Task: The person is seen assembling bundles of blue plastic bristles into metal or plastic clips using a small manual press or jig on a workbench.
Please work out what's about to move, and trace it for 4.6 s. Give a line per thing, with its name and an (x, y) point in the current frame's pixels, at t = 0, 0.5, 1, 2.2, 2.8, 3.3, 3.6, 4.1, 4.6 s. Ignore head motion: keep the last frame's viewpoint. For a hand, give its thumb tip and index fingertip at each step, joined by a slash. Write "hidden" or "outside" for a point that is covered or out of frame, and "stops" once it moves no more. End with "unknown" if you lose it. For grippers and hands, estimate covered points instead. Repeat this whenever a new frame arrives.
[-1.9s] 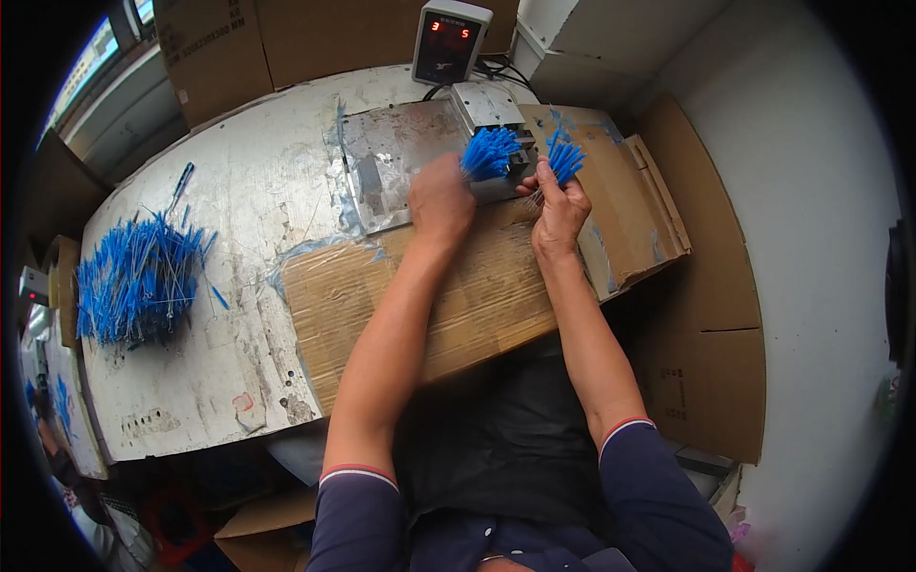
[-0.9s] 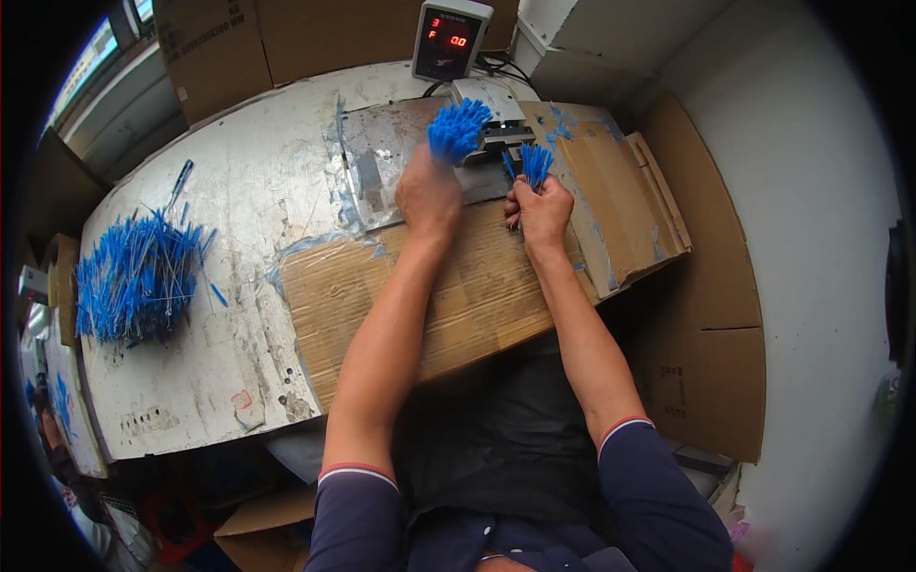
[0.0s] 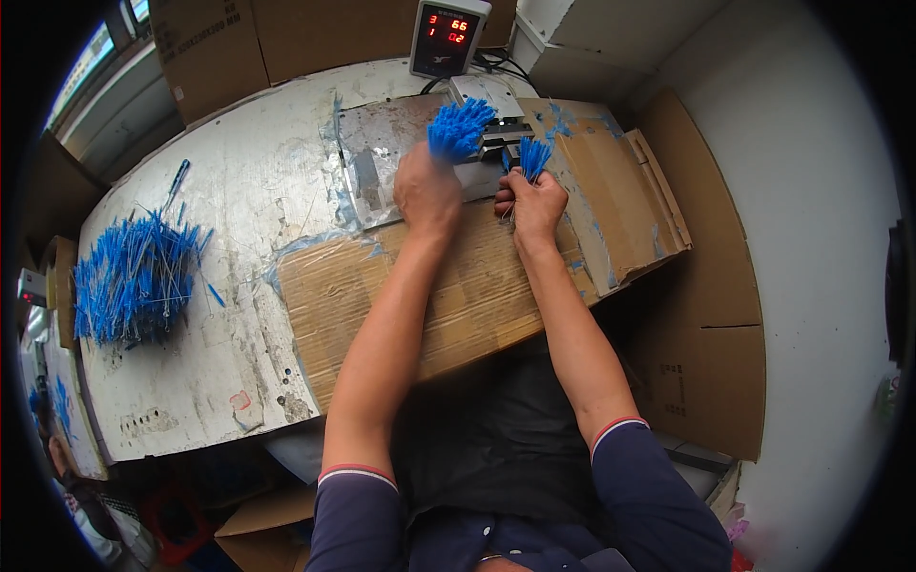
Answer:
large bundle of blue-tipped pins: (455, 134) (474, 147) (482, 152) (465, 139) (452, 133) (454, 133) (456, 134) (483, 149) (484, 154)
small bundle of blue-tipped pins: (531, 164) (535, 173) (537, 177) (513, 182) (533, 167) (533, 168) (535, 166) (539, 174) (538, 182)
left hand: (440, 152)/(439, 153) (450, 162)/(450, 158) (451, 170)/(454, 156) (462, 161)/(459, 147) (449, 155)/(449, 144) (444, 155)/(441, 149) (445, 153)/(445, 149) (454, 172)/(454, 161) (451, 177)/(455, 163)
right hand: (512, 169)/(512, 174) (515, 177)/(514, 174) (509, 183)/(514, 182) (488, 197)/(490, 191) (509, 178)/(514, 175) (508, 177)/(515, 173) (510, 173)/(515, 173) (516, 181)/(520, 178) (511, 188)/(521, 184)

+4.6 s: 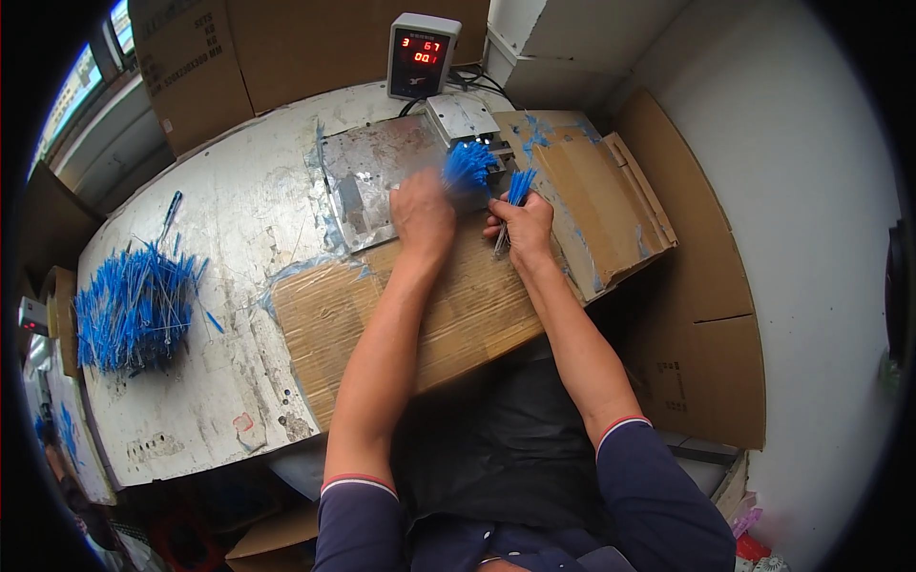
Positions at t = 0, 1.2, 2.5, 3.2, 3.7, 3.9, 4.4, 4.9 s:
large bundle of blue-tipped pins: (464, 169) (450, 158) (442, 157) (461, 165) (466, 170) (453, 160) (446, 155) (444, 158)
small bundle of blue-tipped pins: (518, 192) (517, 182) (510, 177) (509, 176) (511, 187) (509, 191) (509, 171) (513, 172)
left hand: (434, 193)/(436, 179) (437, 181)/(433, 171) (428, 179)/(426, 177) (438, 183)/(437, 180) (435, 194)/(439, 180) (431, 188)/(431, 177) (431, 174)/(428, 174) (430, 176)/(428, 174)
right hand: (492, 200)/(501, 196) (495, 182)/(498, 183) (487, 186)/(496, 184) (494, 182)/(496, 180) (490, 193)/(498, 190) (489, 200)/(496, 194) (484, 181)/(497, 180) (488, 169)/(493, 174)

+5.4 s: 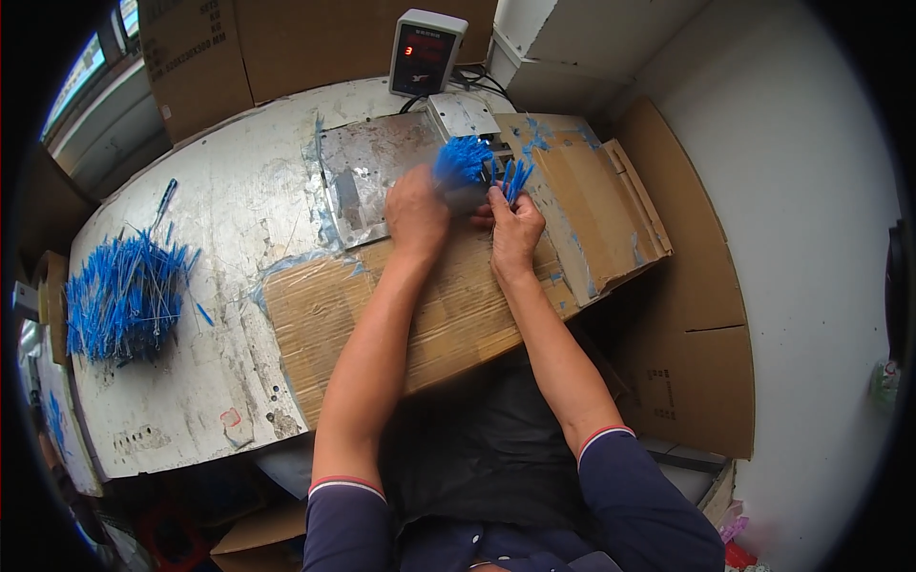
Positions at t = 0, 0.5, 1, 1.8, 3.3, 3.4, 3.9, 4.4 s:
large bundle of blue-tipped pins: (459, 164) (455, 163) (432, 149) (460, 163) stops
small bundle of blue-tipped pins: (514, 184) (520, 194) (513, 183) (517, 186) (514, 177) (526, 170) (530, 174) (518, 181)
left hand: (431, 185)/(433, 178) (426, 187)/(428, 176) (420, 173)/(415, 168) (432, 182)/(432, 175) stops
right hand: (494, 186)/(492, 185) (494, 202)/(498, 197) (488, 192)/(492, 188) (498, 186)/(496, 187) (495, 176)/(494, 178) (507, 168)/(502, 169) (516, 179)/(513, 172) (502, 184)/(502, 178)

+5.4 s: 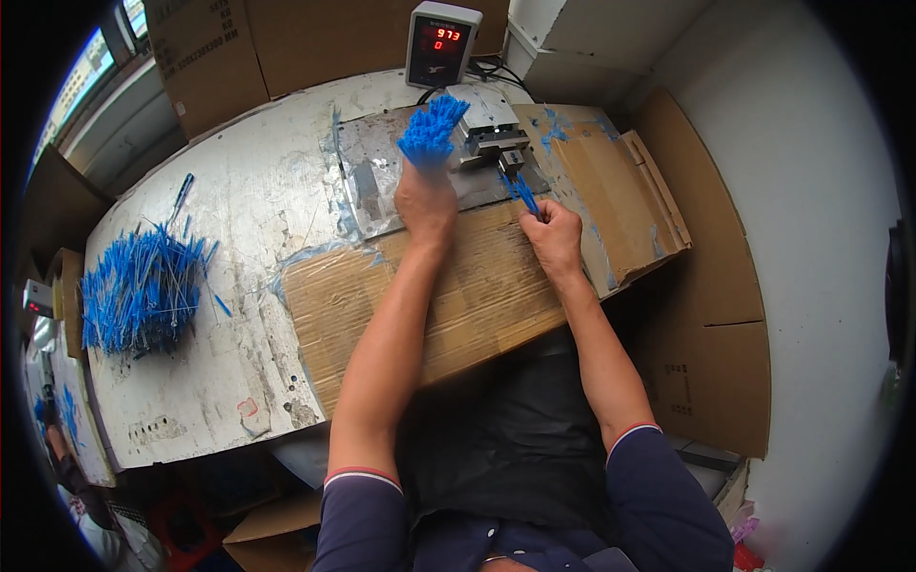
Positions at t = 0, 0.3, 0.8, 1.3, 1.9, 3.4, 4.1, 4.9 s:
large bundle of blue-tipped pins: (429, 136) (438, 139) (438, 139) (473, 149) (485, 159) (478, 153) (477, 154) (464, 144)
small bundle of blue-tipped pins: (527, 197) (526, 172) (523, 171) (529, 173) (532, 187) (526, 171) (520, 179) (519, 196)
left hand: (436, 167)/(432, 157) (439, 166)/(437, 157) (437, 166)/(432, 151) (455, 166)/(454, 166) (455, 180)/(459, 166) (453, 172)/(455, 167) (451, 178)/(452, 166) (457, 169)/(455, 151)
right hand: (524, 213)/(526, 218) (516, 188)/(519, 197) (514, 185)/(516, 196) (522, 183)/(516, 191) (516, 196)/(522, 197) (515, 179)/(517, 181) (514, 188)/(519, 195) (502, 198)/(511, 196)

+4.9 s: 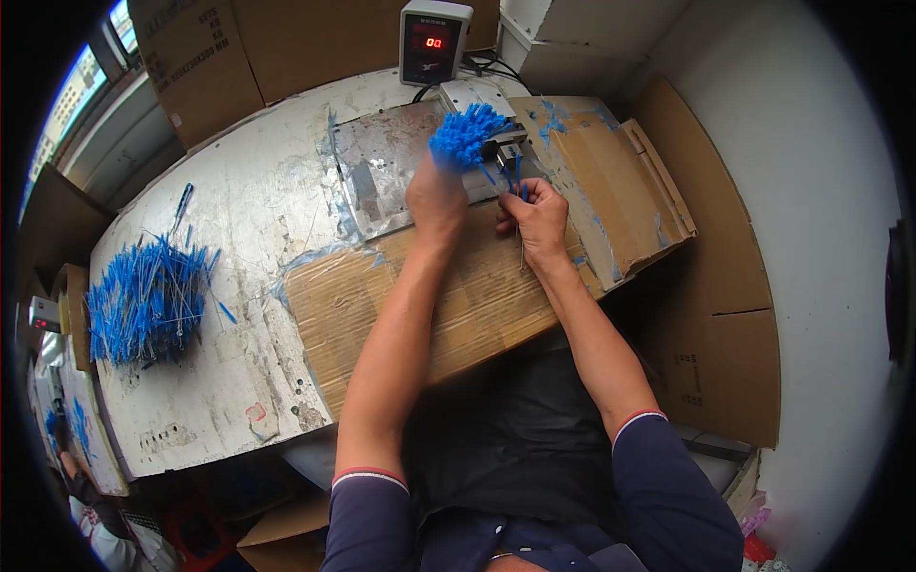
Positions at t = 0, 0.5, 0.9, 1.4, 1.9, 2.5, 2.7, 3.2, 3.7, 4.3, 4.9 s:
large bundle of blue-tipped pins: (461, 140) (450, 139) (447, 137) (449, 137) (471, 145) (477, 150) (448, 135) (450, 136) (466, 144) (480, 150) (457, 138)
small bundle of blue-tipped pins: (520, 190) (528, 168) (529, 169) (530, 165) (531, 170) (527, 170) (519, 169) (518, 161) hidden hidden hidden
left hand: (455, 165)/(452, 147) (449, 165)/(443, 148) (442, 158)/(436, 144) (438, 154)/(438, 151) (448, 166)/(449, 159) (448, 176)/(450, 160) (440, 161)/(441, 155) (440, 156)/(442, 153) (447, 164)/(447, 159) (449, 177)/(451, 163) (442, 163)/(440, 153)
right hand: (502, 193)/(511, 190) (507, 176)/(516, 177) (509, 178)/(516, 178) (509, 174)/(516, 175) (514, 168)/(508, 167) (519, 173)/(519, 168) (510, 175)/(511, 169) (505, 167)/(510, 167) (508, 169)/(511, 162) (514, 190)/(516, 185) (510, 175)/(513, 168)

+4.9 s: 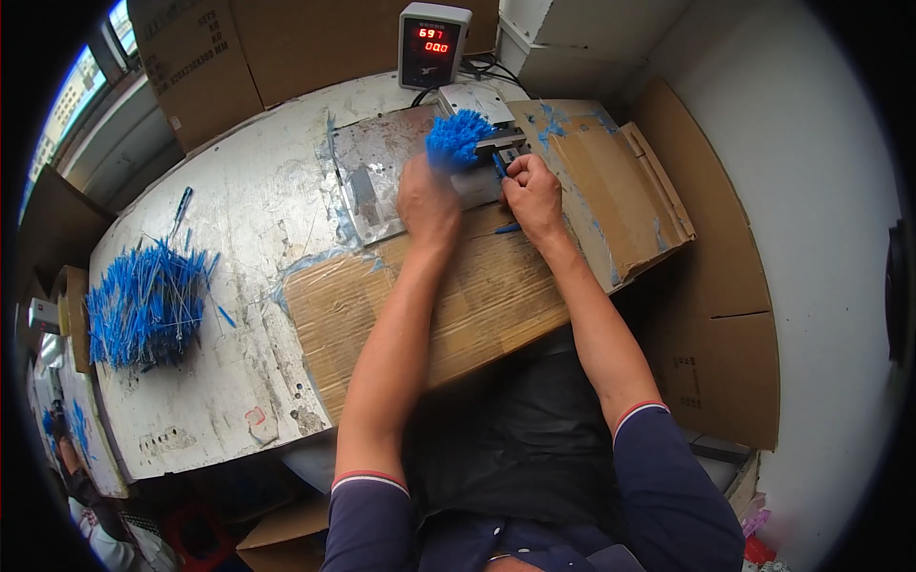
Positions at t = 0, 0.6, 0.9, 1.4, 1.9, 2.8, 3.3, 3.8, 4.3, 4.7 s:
large bundle of blue-tipped pins: (454, 143) (450, 146) (473, 155) (475, 156) (444, 145) (460, 152) (472, 167) (429, 161) (417, 218) (416, 220)
single blue-tipped pin: (508, 229) (508, 229) (511, 223) (516, 214) (504, 194) (491, 165) hidden hidden hidden hidden
left hand: (439, 168)/(437, 158) (435, 165)/(437, 161) (446, 175)/(445, 173) (444, 179)/(446, 169) (440, 161)/(435, 161) (444, 170)/(443, 169) (448, 182)/(445, 178) (440, 180)/(432, 184) (446, 221)/(444, 226) (446, 219)/(444, 226)
right hand: (507, 180)/(509, 173) (498, 171)/(503, 172) (493, 200)/(501, 198) (507, 219)/(517, 218) (511, 207)/(517, 212) (500, 172)/(505, 183) (522, 156)/(511, 173) (530, 153)/(513, 164) (416, 167)/(408, 183) (382, 190)/(389, 185)

